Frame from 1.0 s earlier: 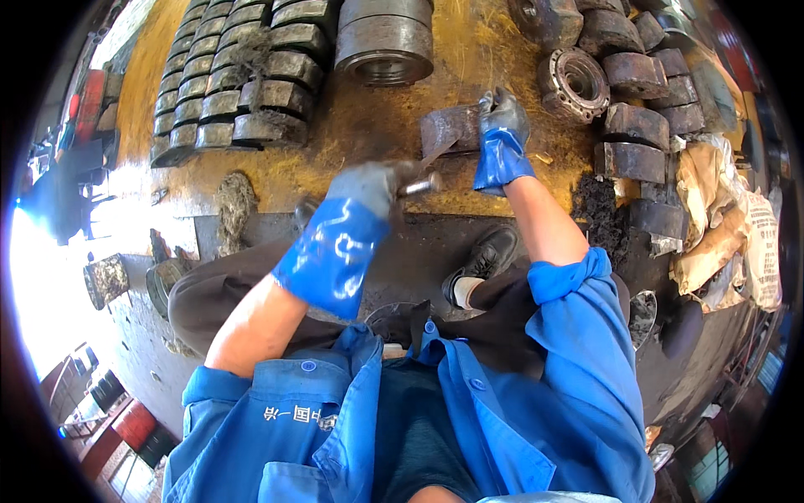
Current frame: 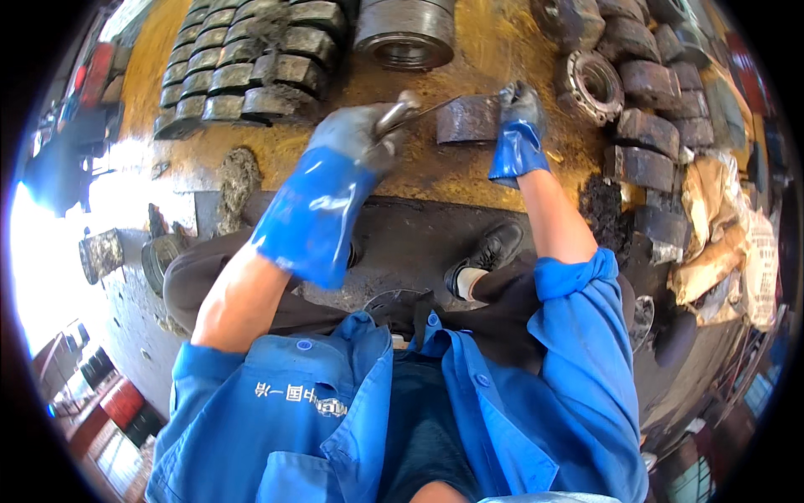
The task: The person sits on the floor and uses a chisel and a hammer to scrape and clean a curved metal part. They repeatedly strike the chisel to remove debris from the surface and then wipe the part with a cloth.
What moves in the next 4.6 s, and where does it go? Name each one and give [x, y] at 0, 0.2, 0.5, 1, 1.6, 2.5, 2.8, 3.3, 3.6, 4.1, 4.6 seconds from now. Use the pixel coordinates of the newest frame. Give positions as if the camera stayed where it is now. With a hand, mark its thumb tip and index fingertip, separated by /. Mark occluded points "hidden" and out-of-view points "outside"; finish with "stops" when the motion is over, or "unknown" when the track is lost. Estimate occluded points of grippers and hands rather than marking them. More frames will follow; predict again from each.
flat metal scraper blade: [418, 114] [433, 129] [455, 151] [452, 154] [468, 152] [458, 156] [420, 127] [425, 143] [413, 143] hidden hidden
steel bolt: [396, 113] [464, 156] [467, 207] [467, 207] [467, 207] [459, 200] [387, 136] [394, 128] [384, 122] [377, 144] [391, 125]
rusty round metal part: [469, 121] [466, 120] [464, 117] [466, 118] [467, 119] [471, 115] [470, 119] [465, 115] [468, 118] [480, 114] [478, 145]
left hand: [401, 143]/[412, 123] [418, 168]/[444, 144] [423, 179]/[444, 160] [424, 189]/[441, 168] [437, 182]/[455, 162] [417, 185]/[443, 165] [396, 158]/[411, 140] [394, 150]/[401, 137] [403, 153]/[408, 140] [414, 163]/[408, 151] [459, 166]/[456, 134]
right hand: [507, 83]/[516, 85] [507, 86]/[515, 86] [508, 85]/[516, 81] [511, 87]/[517, 82] [514, 88]/[516, 81] [514, 87]/[517, 80] [516, 87]/[518, 81] [510, 86]/[513, 80] [517, 86]/[520, 80] [516, 86]/[522, 80] [469, 180]/[459, 136]

